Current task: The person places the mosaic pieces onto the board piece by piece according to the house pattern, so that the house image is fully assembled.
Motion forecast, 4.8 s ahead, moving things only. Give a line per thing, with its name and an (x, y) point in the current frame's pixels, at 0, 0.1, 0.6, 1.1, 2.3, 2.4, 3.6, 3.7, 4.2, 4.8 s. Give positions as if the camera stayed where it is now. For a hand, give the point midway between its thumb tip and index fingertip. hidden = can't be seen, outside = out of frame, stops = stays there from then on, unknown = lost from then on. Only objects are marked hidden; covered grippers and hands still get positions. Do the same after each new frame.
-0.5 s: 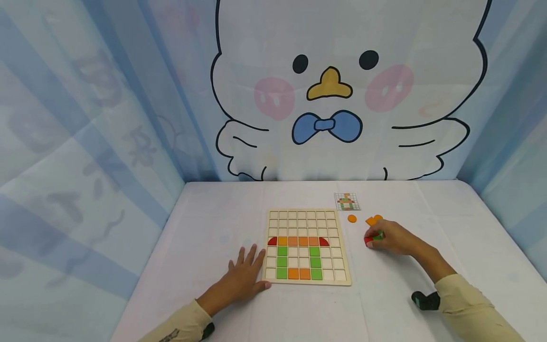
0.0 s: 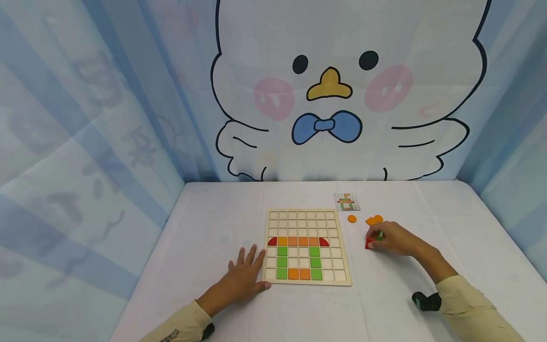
red quarter-circle piece: (368, 243) (368, 243) (367, 242) (366, 248) (366, 250) (366, 250) (368, 249) (368, 248) (368, 246) (357, 242)
right hand: (367, 243) (366, 243) (363, 243) (365, 248) (365, 251) (365, 251) (366, 250) (366, 251) (363, 248) (353, 244)

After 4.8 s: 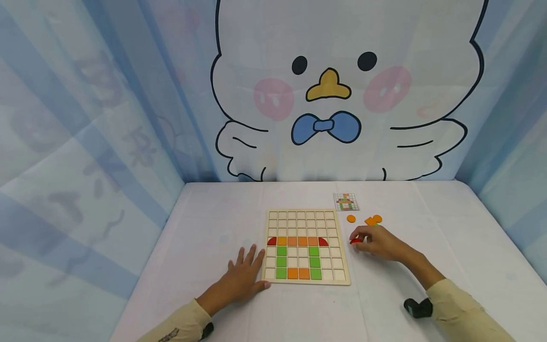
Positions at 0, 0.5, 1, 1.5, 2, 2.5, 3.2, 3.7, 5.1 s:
red quarter-circle piece: (356, 241) (339, 236) (323, 232) (314, 228) (302, 227) (288, 228) (283, 231) stops
right hand: (352, 243) (336, 239) (322, 234) (313, 230) (302, 228) (288, 229) (285, 231) (285, 231) (336, 232)

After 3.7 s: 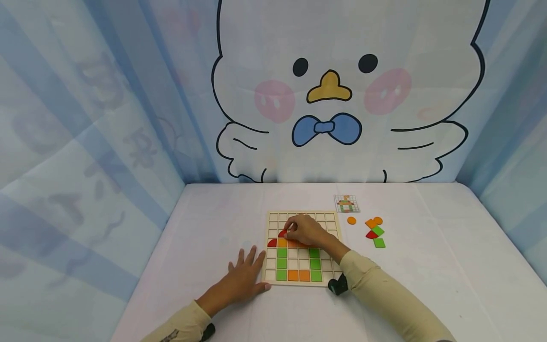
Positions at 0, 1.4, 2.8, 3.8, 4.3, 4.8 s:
right hand: (286, 232) (337, 234) (377, 242) (378, 241) (373, 240) (369, 240)

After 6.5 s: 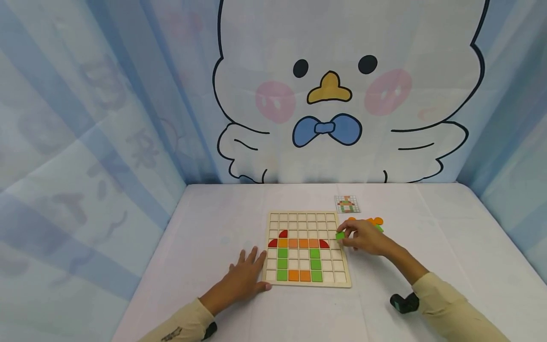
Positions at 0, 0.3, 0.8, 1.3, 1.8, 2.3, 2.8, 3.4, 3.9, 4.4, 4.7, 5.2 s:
green square piece: (340, 236) (334, 235) (321, 233) (309, 231) (299, 233) (295, 232) stops
right hand: (339, 237) (334, 236) (320, 234) (310, 230) (299, 232) (295, 232) (295, 233) (296, 233) (302, 229) (335, 222) (357, 223) (375, 227)

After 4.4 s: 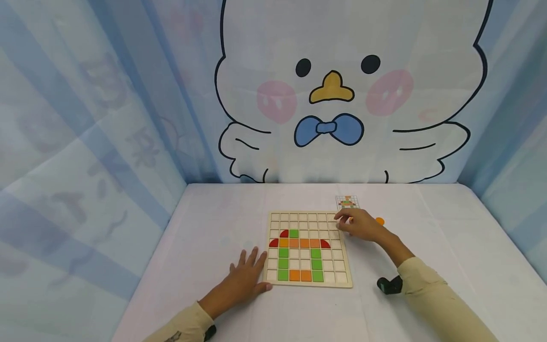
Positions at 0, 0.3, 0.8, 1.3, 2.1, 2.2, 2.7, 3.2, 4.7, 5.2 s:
green square piece: (378, 229) (378, 229) (377, 228) (378, 228) (379, 231) (379, 231) (380, 231) (375, 229) (333, 233) (321, 232)
right hand: (337, 222) (358, 223) (376, 228) (379, 228) (380, 232) (380, 232) (379, 231) (375, 228) (334, 234) (322, 232)

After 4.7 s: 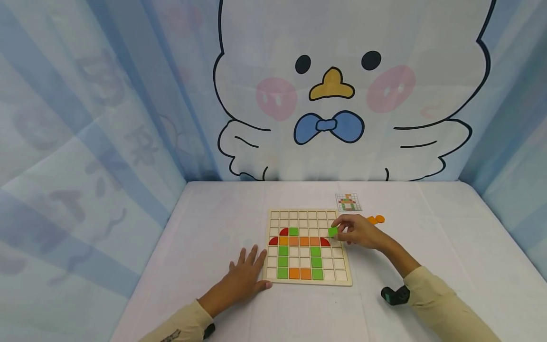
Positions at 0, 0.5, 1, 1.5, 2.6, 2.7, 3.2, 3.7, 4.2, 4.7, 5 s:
green square piece: (332, 232) (321, 231) (310, 230) (306, 230) stops
right hand: (334, 232) (322, 230) (311, 229) (306, 229) (308, 229) (313, 228) (343, 224) (369, 227) (371, 233) stops

